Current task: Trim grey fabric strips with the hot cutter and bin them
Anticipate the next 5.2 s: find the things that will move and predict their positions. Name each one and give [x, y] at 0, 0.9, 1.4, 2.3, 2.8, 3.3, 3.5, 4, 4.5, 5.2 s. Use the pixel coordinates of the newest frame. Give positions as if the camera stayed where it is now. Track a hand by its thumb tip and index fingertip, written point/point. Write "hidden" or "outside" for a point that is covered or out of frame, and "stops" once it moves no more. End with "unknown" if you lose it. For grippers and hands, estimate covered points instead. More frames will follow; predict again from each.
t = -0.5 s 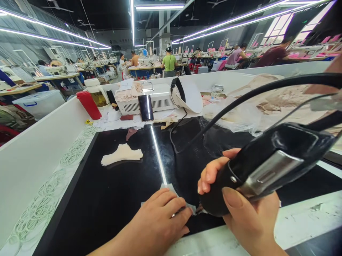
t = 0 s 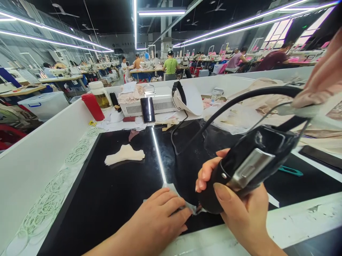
black electric hot cutter: [250, 165] [179, 152] [177, 151] [173, 151] [170, 151] [173, 154] [170, 154] [200, 147] [208, 154] [193, 148]
translucent grey fabric strip: [180, 199] [165, 202] [167, 203] [165, 204] [161, 203] [161, 205] [162, 204] [171, 212] [177, 211] [170, 203]
left hand: [187, 224]/[192, 212] [147, 207]/[149, 203] [148, 207]/[150, 204] [151, 207]/[154, 192] [142, 200]/[150, 190] [138, 197]/[148, 192] [137, 199]/[151, 196] [147, 217]/[158, 224] [165, 237]/[173, 201] [162, 234]/[168, 191]
right hand: [215, 180]/[220, 157] [152, 169]/[166, 150] [149, 169]/[164, 151] [148, 169]/[161, 151] [146, 166]/[159, 150] [145, 170]/[158, 153] [145, 170]/[158, 152] [170, 166]/[183, 151] [177, 169]/[187, 154] [167, 163]/[179, 147]

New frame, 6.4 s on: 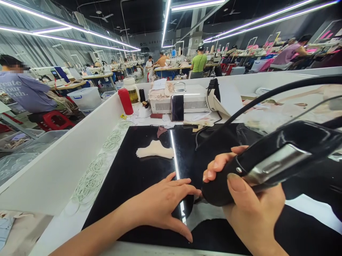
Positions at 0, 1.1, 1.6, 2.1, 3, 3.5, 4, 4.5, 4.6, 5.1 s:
black electric hot cutter: [273, 160] [274, 180] [309, 163] [275, 164] [261, 169] [253, 167] [262, 167] [257, 169] [254, 170] [252, 171]
translucent grey fabric strip: [206, 213] [195, 217] [186, 199] [185, 200] [184, 204] [184, 202] [182, 194] [183, 196] [184, 198] [185, 201]
left hand: [197, 247]/[203, 196] [197, 246]/[206, 193] [167, 180]/[174, 184] [194, 243]/[195, 200] [194, 250]/[198, 199] [194, 250]/[198, 198] [176, 217]/[181, 202] [184, 225]/[186, 207] [187, 226]/[188, 207] [194, 231]/[189, 206]
right hand: [225, 171]/[235, 156] [228, 190]/[231, 166] [253, 169]/[263, 153] [227, 172]/[239, 158] [216, 175]/[229, 160] [210, 172]/[226, 162] [215, 177]/[234, 169] [212, 179]/[231, 164] [211, 180]/[229, 160] [211, 182]/[229, 165]

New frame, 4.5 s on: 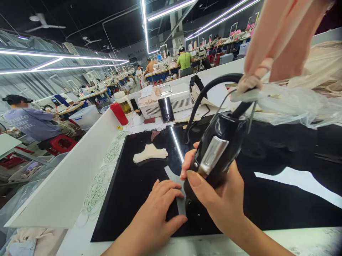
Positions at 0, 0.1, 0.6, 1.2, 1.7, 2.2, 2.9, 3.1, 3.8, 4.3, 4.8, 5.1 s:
black electric hot cutter: [215, 153] [214, 154] [214, 156] [217, 155] [225, 153] [233, 152] [232, 155] [237, 154] [239, 153] [238, 156] [243, 166] [244, 177]
translucent grey fabric strip: [181, 192] [181, 194] [182, 196] [183, 195] [183, 193] [183, 186] [189, 202] [190, 202] [193, 199] [192, 199] [191, 204] [190, 207]
left hand: [184, 219]/[184, 201] [186, 219]/[186, 201] [192, 222]/[187, 200] [194, 222]/[189, 195] [191, 211]/[188, 192] [164, 195]/[175, 193] [188, 212]/[196, 201] [188, 212]/[197, 200] [192, 232]/[198, 204] [191, 233]/[200, 204] [193, 234]/[201, 205] [192, 231]/[200, 205]

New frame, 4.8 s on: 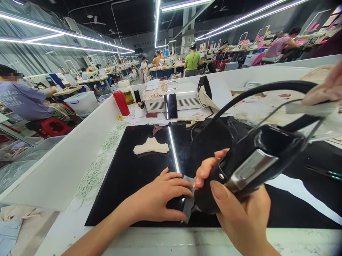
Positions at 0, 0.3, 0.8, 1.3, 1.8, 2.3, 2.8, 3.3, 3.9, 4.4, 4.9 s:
black electric hot cutter: [251, 167] [253, 177] [285, 144] [255, 148] [254, 145] [254, 143] [268, 138] [261, 138] [292, 120] stops
translucent grey fabric strip: [189, 198] [188, 201] [190, 194] [186, 200] [187, 198] [188, 195] [192, 191] [192, 188] [185, 193] [161, 168] [152, 147]
left hand: [189, 226]/[198, 200] [188, 223]/[197, 200] [190, 214]/[196, 196] [195, 210]/[200, 184] [196, 211]/[201, 184] [195, 208]/[199, 185] [196, 199]/[202, 179] [195, 195]/[199, 176] [177, 187]/[179, 186] [158, 164]/[160, 157] [148, 145]/[150, 136]
right hand: [212, 179]/[220, 162] [209, 185]/[215, 171] [238, 152]/[251, 141] [216, 154]/[230, 145] [218, 150]/[231, 144] [220, 148]/[236, 139] [229, 143]/[244, 135] [225, 144]/[239, 137] [199, 179]/[191, 170] [167, 161]/[167, 165] [155, 144]/[157, 143]

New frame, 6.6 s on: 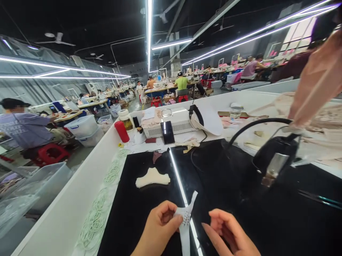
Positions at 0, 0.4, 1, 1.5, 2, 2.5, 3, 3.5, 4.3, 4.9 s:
stack of cream fabric pieces: [153, 178] [153, 178] [153, 178] [153, 178] [154, 183] [155, 182] [152, 181] [153, 179] [152, 178] [151, 189]
white paper pattern label: [184, 217] [171, 216] [159, 199] [151, 174] [152, 177] [153, 176] [149, 178] [150, 176] [147, 175] [147, 187]
pale green rubber band: hidden hidden hidden hidden hidden hidden hidden hidden [130, 178] [140, 181]
left hand: [185, 216]/[179, 219] [172, 217]/[171, 223] [157, 195]/[157, 204] [149, 172]/[150, 175] [150, 177]/[152, 174] [151, 178]/[153, 175] [124, 174]/[122, 174] [114, 183]/[110, 182] [128, 166]/[130, 169] [145, 179]/[147, 174]

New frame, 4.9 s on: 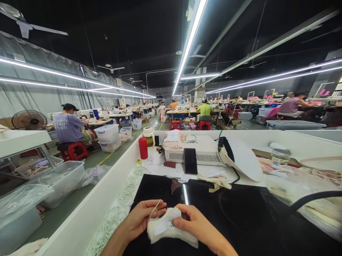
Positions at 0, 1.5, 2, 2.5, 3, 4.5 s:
stack of cream fabric pieces: [170, 228] [174, 234] [165, 201] [159, 195] [167, 203] [167, 199]
white paper pattern label: [168, 223] [174, 227] [162, 200] [155, 195] [164, 210] [167, 207]
pale green rubber band: [155, 209] [165, 246] [161, 223] [168, 212] [170, 219] [166, 222]
left hand: [162, 209]/[163, 203] [177, 246]/[175, 252] [166, 211]/[169, 220] [163, 203]/[166, 207] [170, 217]/[168, 218] [157, 200]/[165, 203]
right hand: [172, 222]/[172, 222] [176, 216]/[171, 216] [164, 211]/[164, 223] [173, 201]/[172, 206] [176, 204]/[178, 208] [160, 215]/[158, 223]

